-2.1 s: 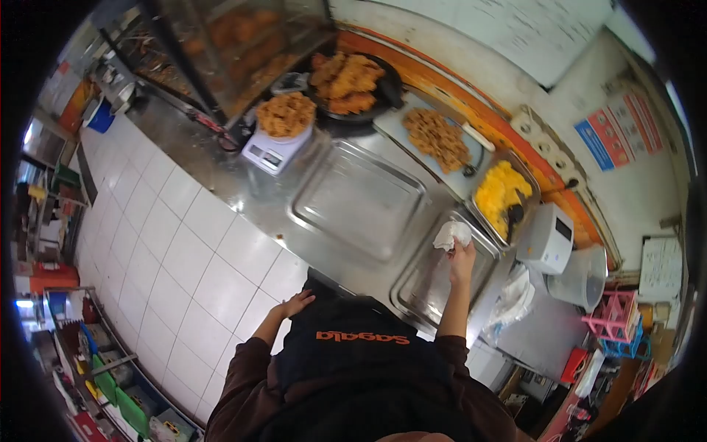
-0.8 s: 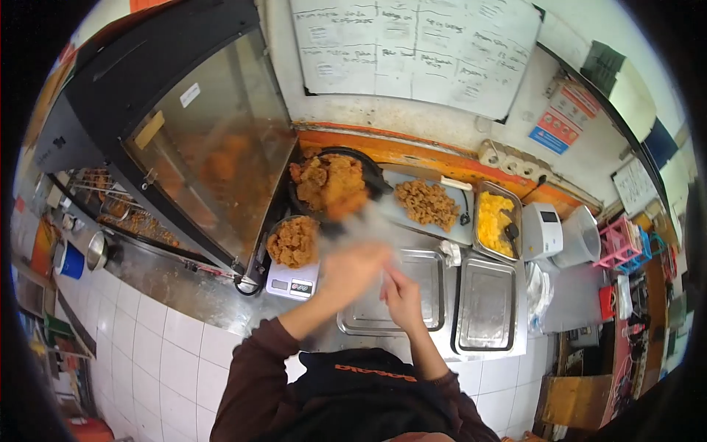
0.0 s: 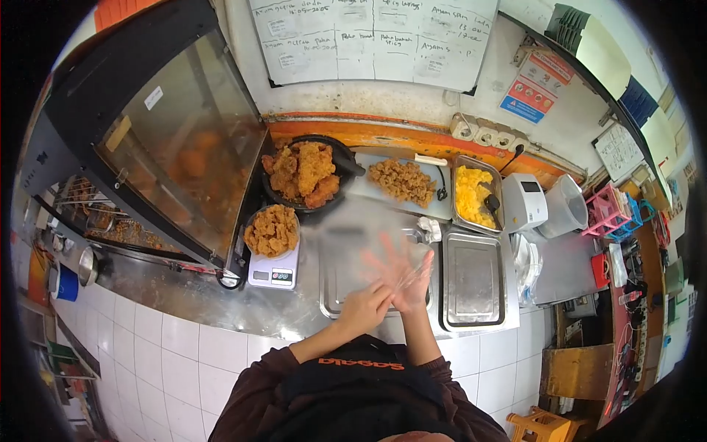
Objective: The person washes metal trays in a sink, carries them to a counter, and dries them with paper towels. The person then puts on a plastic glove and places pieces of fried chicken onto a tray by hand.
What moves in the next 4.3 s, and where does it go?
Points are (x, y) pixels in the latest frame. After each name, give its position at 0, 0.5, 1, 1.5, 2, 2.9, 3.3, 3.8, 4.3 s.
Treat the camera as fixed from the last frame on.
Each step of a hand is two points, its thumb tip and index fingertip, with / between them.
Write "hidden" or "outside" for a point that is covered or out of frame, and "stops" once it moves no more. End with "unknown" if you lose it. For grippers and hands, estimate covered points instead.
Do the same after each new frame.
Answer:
clear plastic bowl: (272, 234) (272, 234) (272, 234) (272, 233) (313, 248) (494, 267) (504, 262) (515, 246) (283, 236)
batch of small fried chicken pieces: (272, 230) (272, 230) (272, 230) (270, 231) (312, 245) (486, 271) (483, 268) (471, 275) (471, 275)
left hand: (391, 297)/(390, 294) (409, 296)/(407, 292) (371, 283)/(370, 273) (279, 287)/(275, 283) (286, 308)/(285, 306) (422, 299)/(419, 297) (430, 299)/(427, 296) (390, 301)/(387, 299) (332, 327)/(329, 326)
right hand: (434, 251)/(397, 231) (432, 232)/(399, 218) (360, 185)/(364, 166) (292, 224)/(298, 229) (337, 255)/(337, 260) (499, 286)/(500, 282) (507, 279)/(520, 274) (518, 269)/(525, 263) (296, 249)/(297, 259)

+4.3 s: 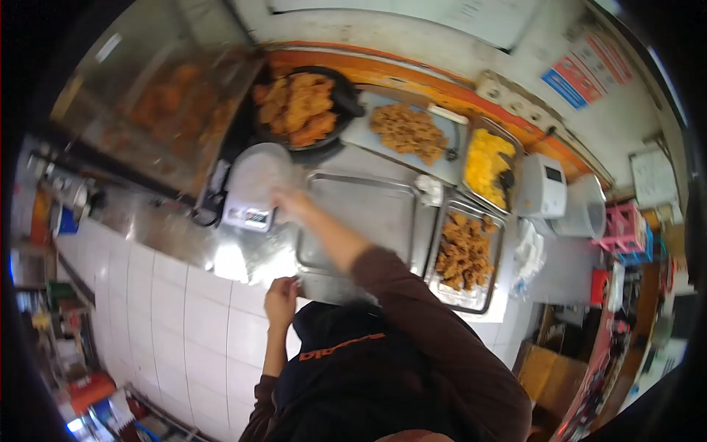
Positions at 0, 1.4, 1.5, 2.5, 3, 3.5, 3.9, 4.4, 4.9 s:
steel tray: (465, 256) (465, 256) (465, 256) (465, 256) (457, 262) (449, 267) (409, 303) (178, 374) (46, 260)
batch of small fried chicken pieces: (465, 252) (465, 252) (465, 252) (465, 252) (460, 254) (455, 259) (419, 288) (162, 363) (38, 253)
left hand: (295, 283)/(293, 281) (486, 280)/(482, 279) (485, 280)/(481, 279) (439, 307)/(433, 302) (419, 302)/(414, 295) (416, 316)/(409, 311) (365, 369)/(358, 357) (185, 428)/(180, 420) (51, 312)/(50, 301)
right hand: (272, 191)/(272, 202) (529, 236)/(527, 229) (532, 236)/(531, 230) (507, 232)/(506, 219) (509, 268)/(509, 271) (521, 284)/(519, 288) (497, 294)/(495, 297) (381, 273)/(384, 275) (234, 259)/(236, 257)

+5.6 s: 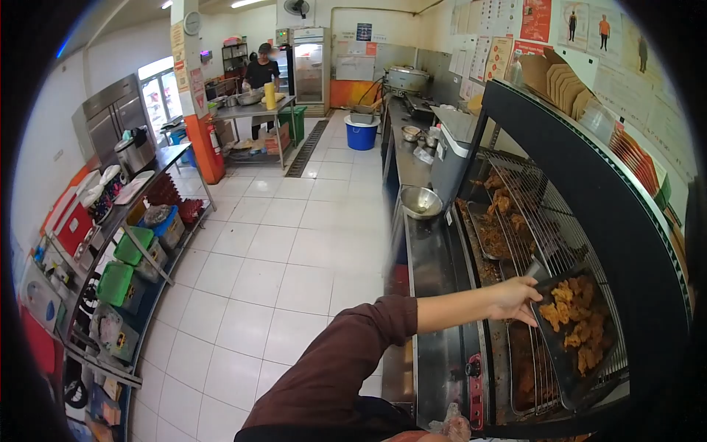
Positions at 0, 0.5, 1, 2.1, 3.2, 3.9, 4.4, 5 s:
left hand: (541, 292)/(541, 289) (544, 316)/(550, 292) (551, 323)/(557, 302) (583, 394)/(586, 391) unknown
right hand: (449, 413)/(458, 405) (445, 395)/(452, 390) (437, 400)/(445, 394) outside outside unknown

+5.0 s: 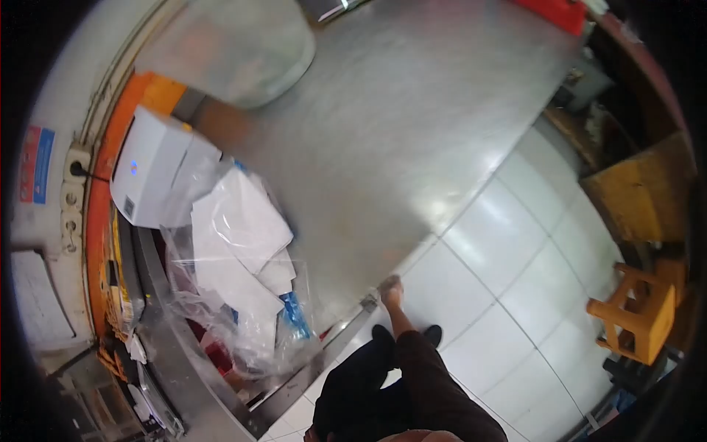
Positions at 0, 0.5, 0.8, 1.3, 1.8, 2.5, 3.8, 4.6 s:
clear plastic glove: hidden hidden hidden hidden hidden hidden outside (112, 417)
small fried chicken scrap: hidden (566, 332) (657, 181) (626, 60) hidden hidden hidden hidden
right hand: (384, 275)/(381, 275) (572, 335)/(565, 328) (662, 180)/(653, 182) (630, 57)/(625, 58) (597, 60)/(594, 64) (590, 111)/(577, 112) outside outside

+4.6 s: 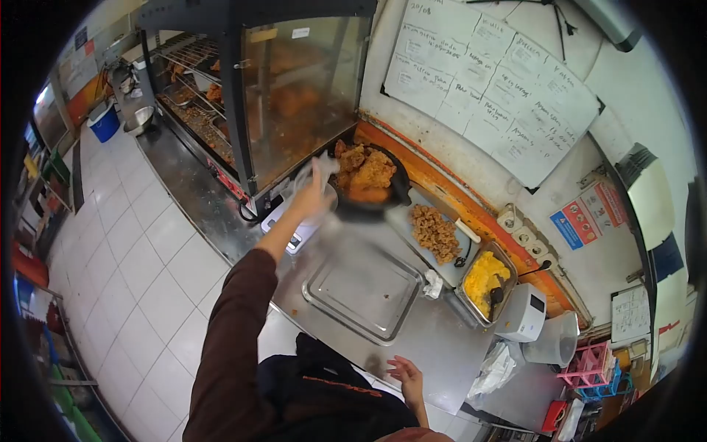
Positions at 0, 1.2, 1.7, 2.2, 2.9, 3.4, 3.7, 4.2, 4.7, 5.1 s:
steel tray: (362, 287) (368, 287) (371, 287) (341, 285) (416, 275) (342, 289) (347, 293) (338, 282) (341, 290) (338, 290)
left hand: (333, 195)/(312, 163) (324, 273)/(320, 261) (324, 269)/(321, 259) (300, 274)/(296, 264) (425, 257)/(435, 244) (307, 279)/(305, 272) (308, 296)/(307, 288) (303, 296)/(289, 286) (305, 300)/(301, 291) (303, 294)/(286, 285)
right hand: (396, 366)/(393, 358) (402, 325)/(408, 327) (407, 331)/(413, 335) (446, 350)/(448, 344) (494, 386)/(495, 380) (501, 379)/(504, 376) (490, 376)/(508, 381) (505, 371)/(516, 367) (511, 370)/(512, 370) (511, 374)/(514, 376)

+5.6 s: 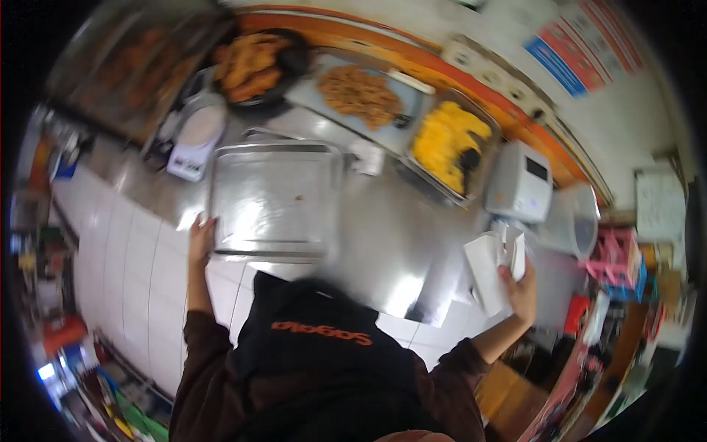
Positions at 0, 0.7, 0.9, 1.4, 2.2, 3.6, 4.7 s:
steel tray: (276, 201) (240, 188) (254, 185) (226, 182) (231, 185) (215, 179) (244, 185)
white paper towel: (495, 265) (280, 185) (213, 192) (240, 142) (254, 142) (243, 122) (166, 172)
left hand: (212, 218)/(206, 212) (198, 235)/(205, 215) (207, 231)/(214, 210) (191, 233)/(196, 216) (189, 236)/(196, 216) (186, 234)/(190, 213) (207, 239)/(209, 221)
right hand: (500, 267)/(509, 249) (248, 177)/(257, 146) (210, 195)/(196, 171) (235, 153)/(235, 123) (249, 158)/(244, 134) (247, 132)/(250, 108) (172, 179)/(156, 163)

